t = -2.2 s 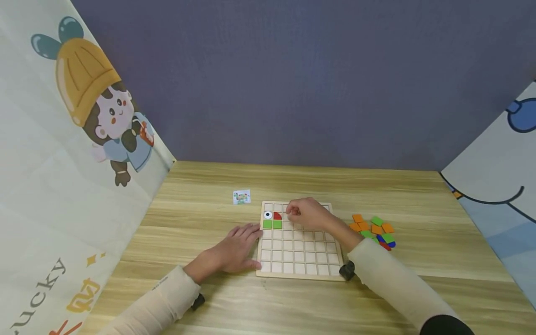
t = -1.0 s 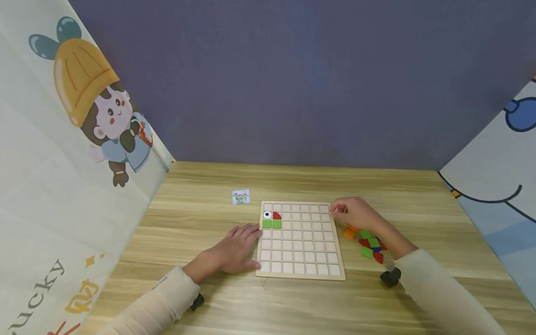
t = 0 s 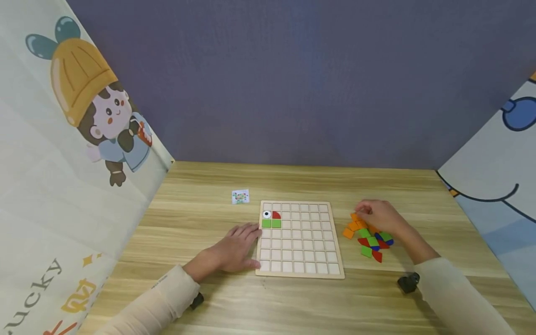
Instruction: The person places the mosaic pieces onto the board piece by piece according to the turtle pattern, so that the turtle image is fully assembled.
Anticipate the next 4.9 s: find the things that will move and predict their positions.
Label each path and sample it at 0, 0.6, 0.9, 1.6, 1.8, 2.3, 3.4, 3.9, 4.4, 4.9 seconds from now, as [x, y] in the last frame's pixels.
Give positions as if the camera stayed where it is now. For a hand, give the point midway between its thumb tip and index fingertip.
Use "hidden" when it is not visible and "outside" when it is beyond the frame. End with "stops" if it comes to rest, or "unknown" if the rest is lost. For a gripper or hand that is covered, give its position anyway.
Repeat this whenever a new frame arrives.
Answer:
green square tile: [374, 220] [374, 220] [374, 220] [375, 218] [376, 218] [376, 218] [369, 214] [358, 212] [349, 211] [331, 216]
right hand: [360, 215] [372, 215] [377, 218] [380, 221] [380, 221] [381, 221] [375, 214] [365, 212] [354, 210] [336, 215]

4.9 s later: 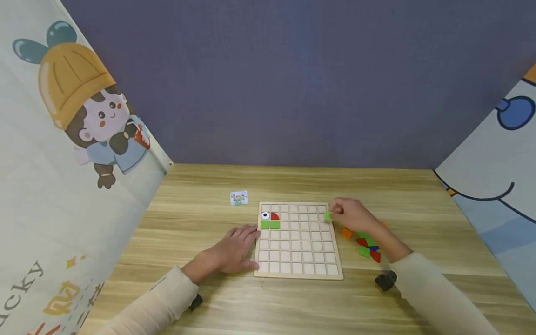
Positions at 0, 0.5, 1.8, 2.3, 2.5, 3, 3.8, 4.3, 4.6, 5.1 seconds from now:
green square tile: [328, 217] [311, 221] [277, 233] stops
right hand: [333, 216] [315, 222] [281, 233] [277, 234] [277, 233] [283, 229] [317, 221] [340, 224] [351, 231] [363, 243]

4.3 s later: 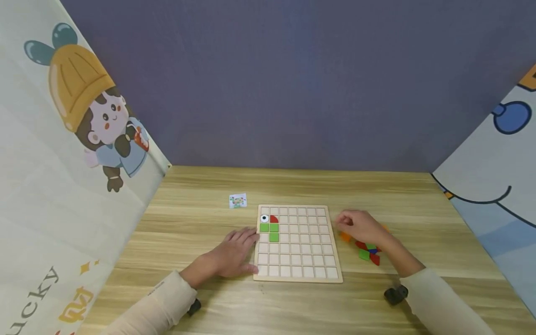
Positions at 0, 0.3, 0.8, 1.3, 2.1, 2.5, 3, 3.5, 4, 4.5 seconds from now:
red quarter-circle tile: [360, 245] [360, 245] [360, 245] [359, 243] [356, 240] [351, 239] [333, 234] [312, 236] [292, 240] [280, 243]
right hand: [339, 227] [350, 234] [363, 246] [363, 247] [361, 242] [356, 239] [338, 234] [317, 236] [296, 241] [284, 243]

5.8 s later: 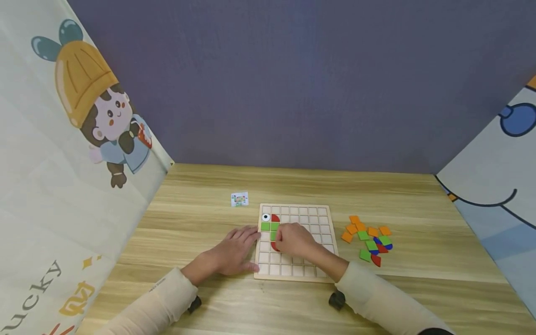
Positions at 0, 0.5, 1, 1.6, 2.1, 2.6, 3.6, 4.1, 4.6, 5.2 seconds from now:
right hand: [281, 246] [285, 239] [298, 231] [320, 223] [338, 221] [355, 230] [367, 239] [367, 239] [368, 240] [364, 236]

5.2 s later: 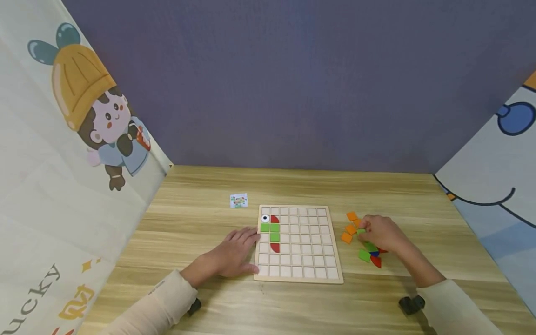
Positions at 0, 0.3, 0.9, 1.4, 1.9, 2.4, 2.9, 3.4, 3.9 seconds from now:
green square tile: [361, 232] [354, 225] [335, 220] [319, 220] [305, 224] [296, 228] stops
right hand: [364, 237] [356, 231] [337, 220] [322, 220] [308, 224] [300, 228] [297, 228] [297, 228] [315, 224]

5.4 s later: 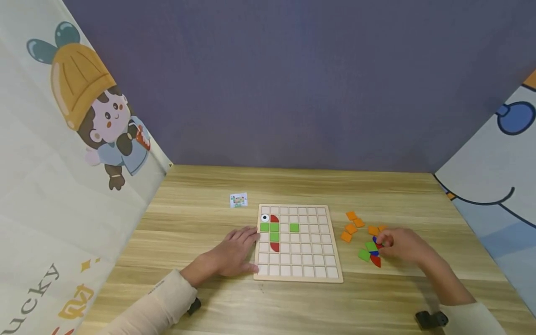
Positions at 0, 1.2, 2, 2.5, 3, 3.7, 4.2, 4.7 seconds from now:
red quarter-circle tile: [380, 246] [379, 243] [357, 230] [343, 223] [326, 221] [302, 218] [290, 222] [286, 226]
right hand: [383, 251] [384, 248] [361, 230] [346, 222] [328, 220] [307, 218] [294, 221] [290, 225]

